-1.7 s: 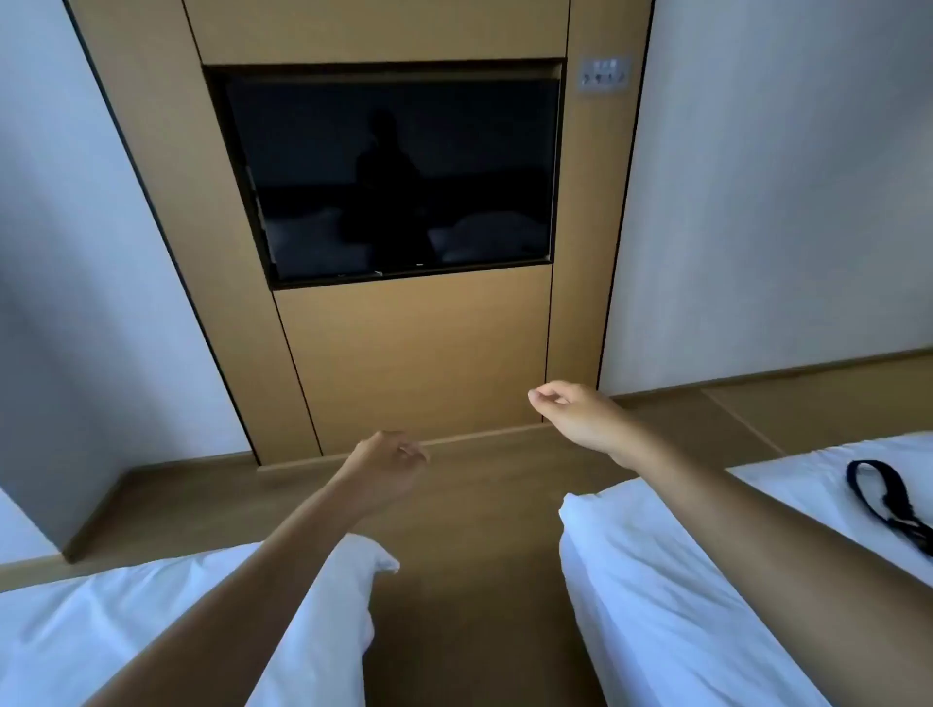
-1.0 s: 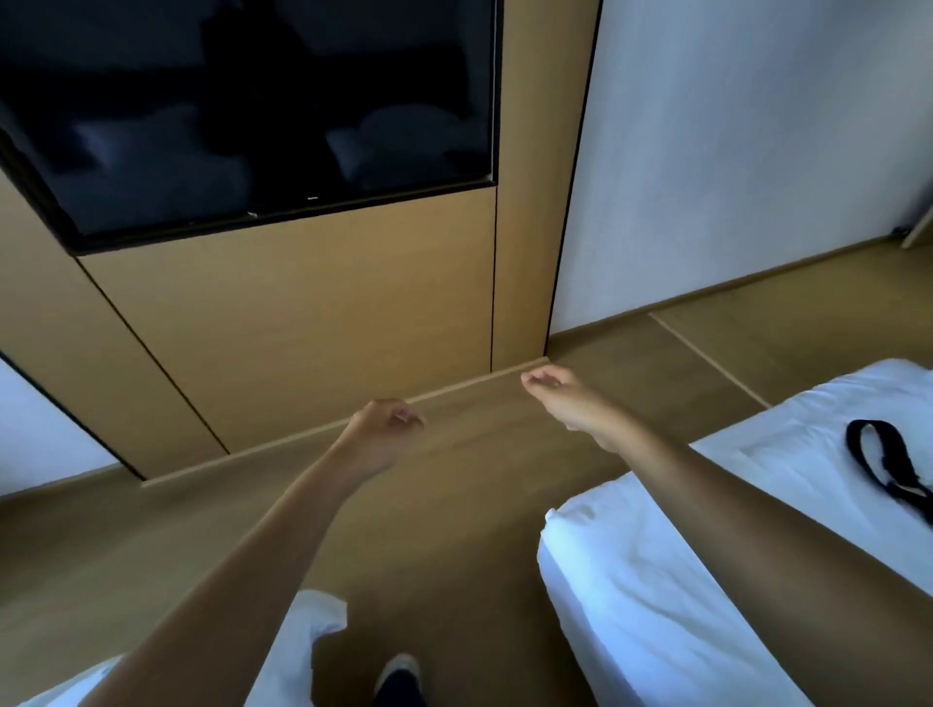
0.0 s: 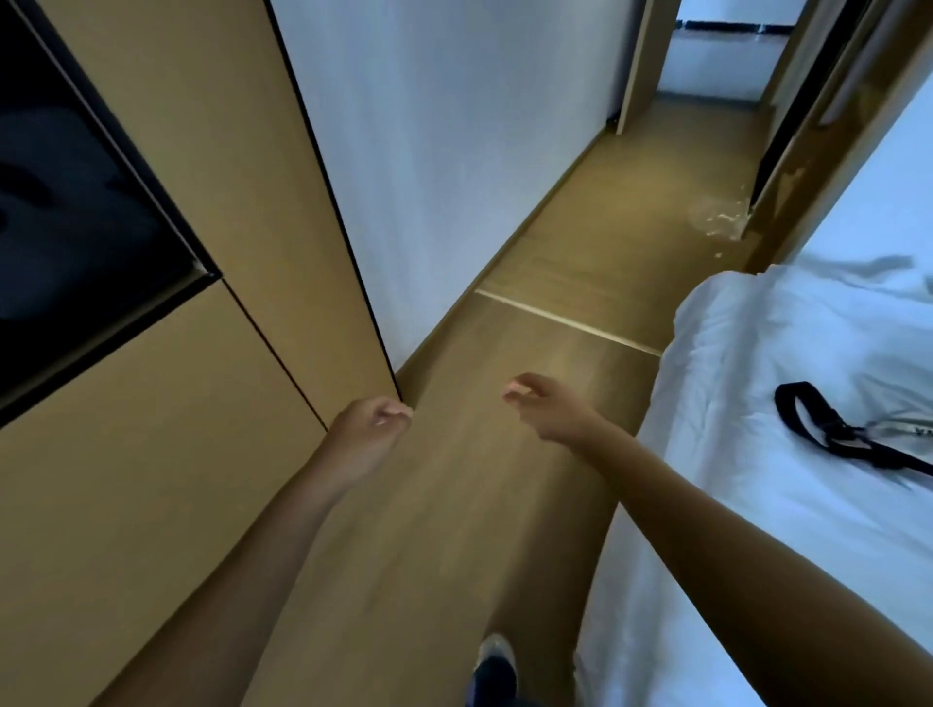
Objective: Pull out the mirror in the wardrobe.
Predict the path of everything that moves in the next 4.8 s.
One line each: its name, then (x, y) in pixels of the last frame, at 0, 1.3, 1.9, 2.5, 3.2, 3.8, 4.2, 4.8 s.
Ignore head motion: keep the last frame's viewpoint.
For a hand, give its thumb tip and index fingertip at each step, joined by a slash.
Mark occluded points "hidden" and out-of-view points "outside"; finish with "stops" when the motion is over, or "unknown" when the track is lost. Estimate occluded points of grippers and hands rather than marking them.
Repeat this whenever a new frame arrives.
full-length framed mirror: hidden (901, 5) (901, 5) (901, 5) (901, 5) (901, 5) (901, 5) outside
left hand: (406, 413)/(418, 418) (558, 104)/(559, 111) (636, 54)/(639, 59) (699, 12)/(699, 17) outside outside outside outside
right hand: (508, 392)/(507, 388) (607, 111)/(609, 119) (678, 59)/(680, 68) (731, 16)/(735, 23) outside outside outside outside

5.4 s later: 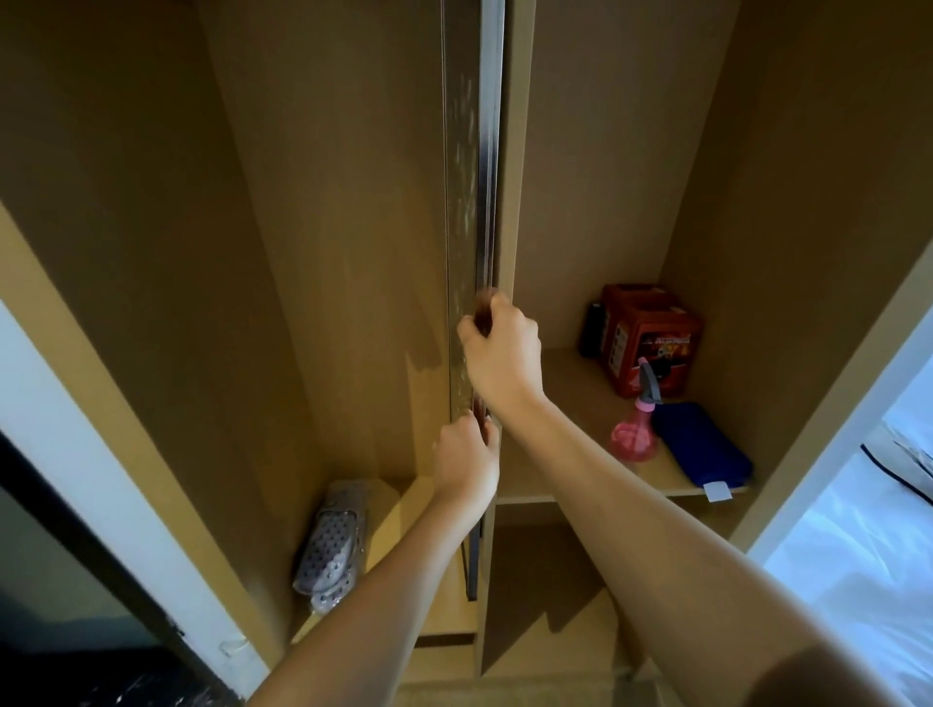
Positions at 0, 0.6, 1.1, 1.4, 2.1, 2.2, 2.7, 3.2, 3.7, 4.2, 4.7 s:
full-length framed mirror: (474, 270) (482, 294) (480, 330) (482, 336) (492, 342) (496, 339) (504, 334) (494, 304) (469, 289) (453, 283) (450, 285)
left hand: (486, 415)/(480, 424) (491, 464)/(486, 476) (496, 522)/(488, 530) (505, 552)/(494, 559) (558, 536)/(521, 512) (573, 534)/(520, 499) (612, 527)/(533, 476) (624, 508)/(615, 424) (631, 473)/(630, 399) (628, 449)/(616, 379) (623, 445)/(615, 376)
right hand: (468, 314)/(474, 302) (472, 352)/(479, 334) (476, 401)/(484, 376) (486, 426)/(493, 403) (540, 424)/(534, 402) (555, 420)/(549, 391) (622, 407)/(643, 422) (650, 374)/(655, 352) (655, 336)/(656, 326) (645, 319)/(643, 313) (641, 316)/(635, 310)

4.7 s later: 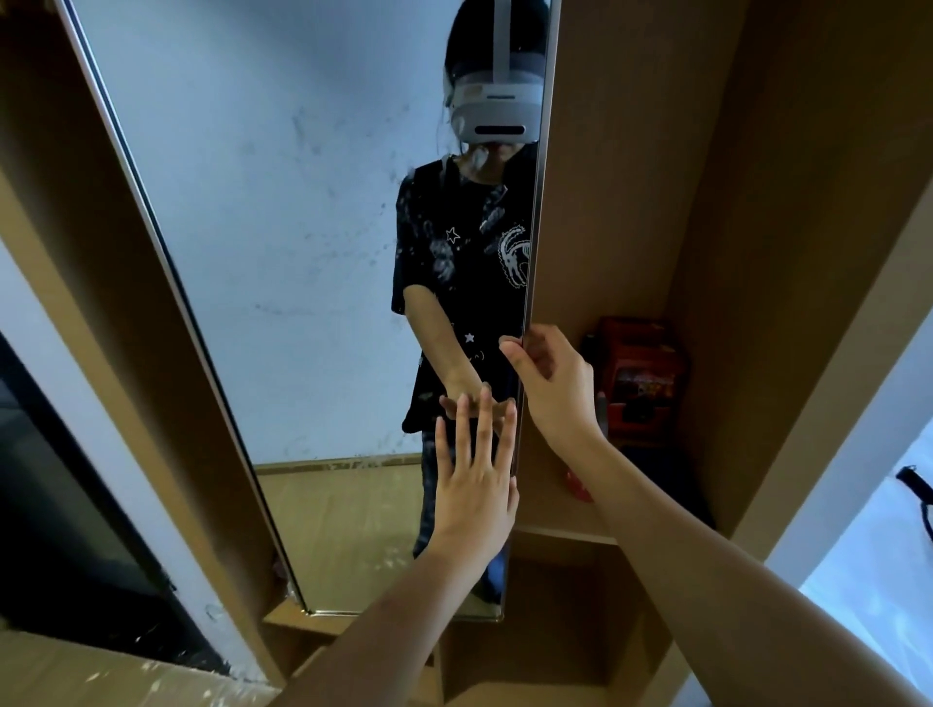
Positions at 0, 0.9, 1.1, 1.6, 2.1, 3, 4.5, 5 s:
full-length framed mirror: (357, 299) (371, 299) (374, 292) (375, 290) (381, 287) (399, 273) (395, 322) (395, 322)
left hand: (512, 473)/(501, 401) (252, 381)/(181, 336) (225, 355)/(171, 325) (238, 344)/(206, 320) (249, 342)/(215, 317) (277, 322)/(250, 303) (461, 494)/(445, 441) (596, 481)/(572, 449)
right hand: (509, 342)/(511, 337) (481, 342)/(500, 323) (478, 336)/(503, 324) (475, 337)/(499, 332) (477, 332)/(492, 327) (485, 312)/(504, 307) (548, 445)/(597, 422) (610, 455)/(645, 436)

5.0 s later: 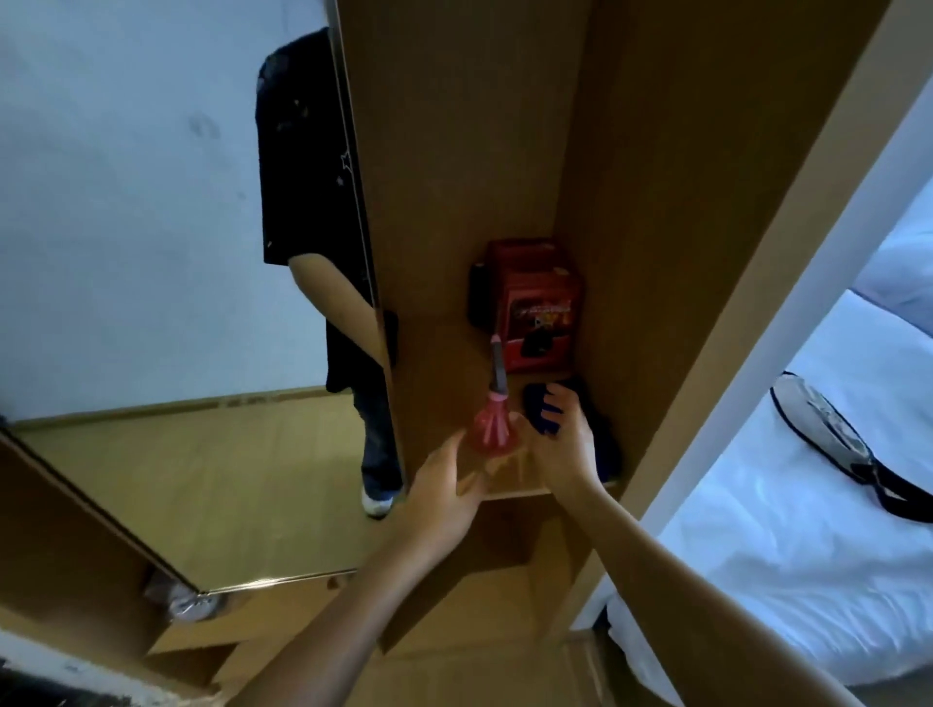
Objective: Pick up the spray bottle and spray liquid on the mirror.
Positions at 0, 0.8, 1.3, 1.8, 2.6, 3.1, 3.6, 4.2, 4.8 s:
pink spray bottle: (494, 413) (487, 413) (488, 419) (491, 457) (239, 552) outside outside outside outside
left hand: (496, 457)/(466, 417) (499, 429)/(487, 404) (487, 447)/(467, 418) (520, 495)/(456, 435) outside/(196, 638) outside unknown
right hand: (511, 415)/(546, 384) (469, 407)/(484, 354) (472, 395)/(483, 358) (462, 424)/(478, 391) outside/(106, 487) outside unknown

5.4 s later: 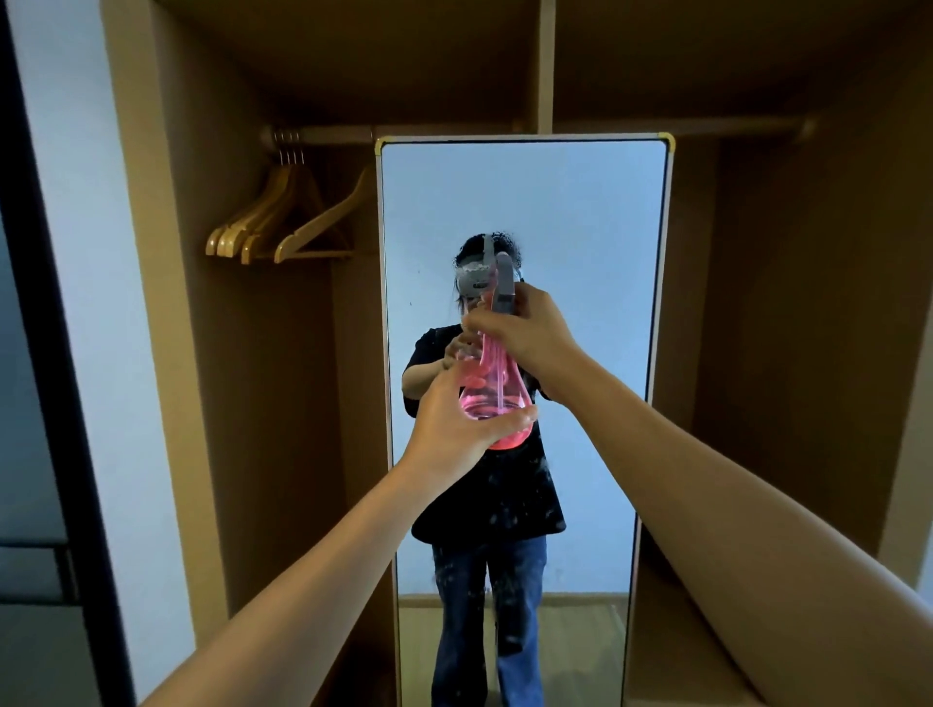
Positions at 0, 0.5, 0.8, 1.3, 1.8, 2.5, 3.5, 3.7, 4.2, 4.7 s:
pink spray bottle: (496, 372) (541, 375) (560, 380) (612, 379) (634, 398) (631, 495) (556, 506) (532, 506) (495, 508) (443, 520)
left hand: (533, 414)/(504, 369) (578, 422)/(552, 379) (591, 428)/(575, 389) (657, 420)/(614, 375) (681, 446)/(636, 404) (672, 546)/(637, 495) (596, 557)/(563, 505) (568, 558)/(540, 510) (536, 553)/(502, 506) (474, 571)/(455, 533)
right hand: (466, 322)/(487, 324) (516, 323)/(527, 322) (534, 326)/(541, 322) (583, 318)/(596, 324) (605, 340)/(620, 345) (599, 428)/(619, 427) (517, 447)/(536, 437) (493, 450)/(512, 442) (455, 455)/(472, 443) (402, 466)/(429, 461)

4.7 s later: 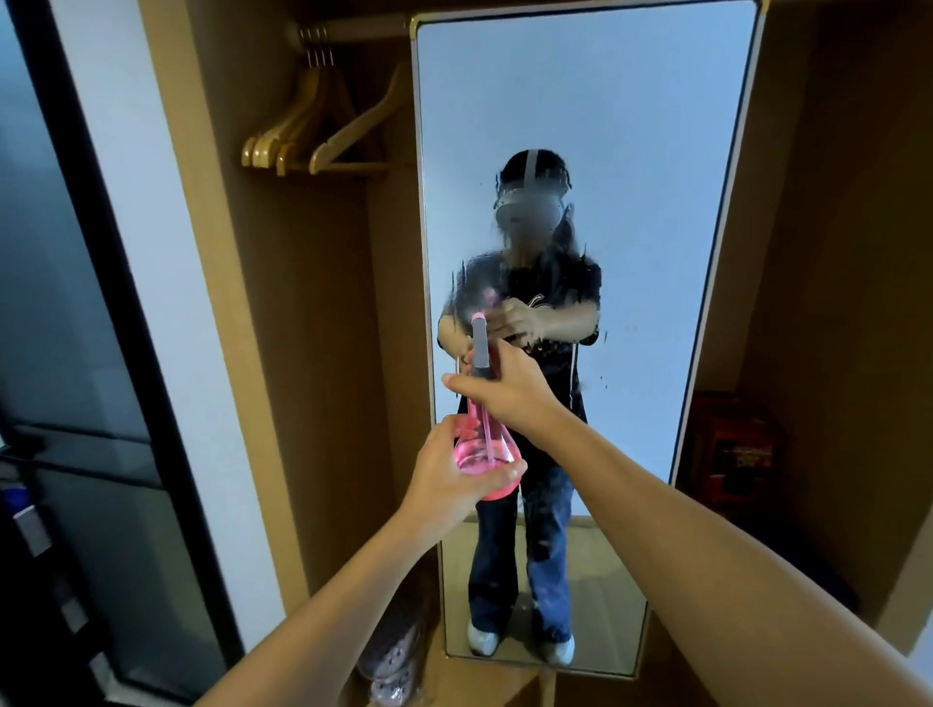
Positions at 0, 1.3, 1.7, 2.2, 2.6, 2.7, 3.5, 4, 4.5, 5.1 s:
pink spray bottle: (484, 427) (477, 545) (526, 549) (571, 554) (608, 555) (620, 554) (649, 611) (644, 649) (601, 643) (552, 635)
left hand: (514, 475)/(496, 439) (511, 595)/(485, 544) (563, 605)/(531, 545) (609, 611)/(572, 547) (649, 609)/(612, 548) (661, 611)/(623, 548) (698, 676)/(661, 607) outside/(652, 639) (648, 703)/(604, 631) (595, 690)/(557, 626)
right hand: (444, 375)/(470, 372) (448, 485)/(471, 467) (490, 485)/(515, 482) (539, 486)/(561, 481) (575, 488)/(598, 480) (589, 488)/(611, 484) (615, 540)/(633, 532) (613, 580)/(626, 576) (562, 582)/(576, 569) (511, 583)/(530, 569)

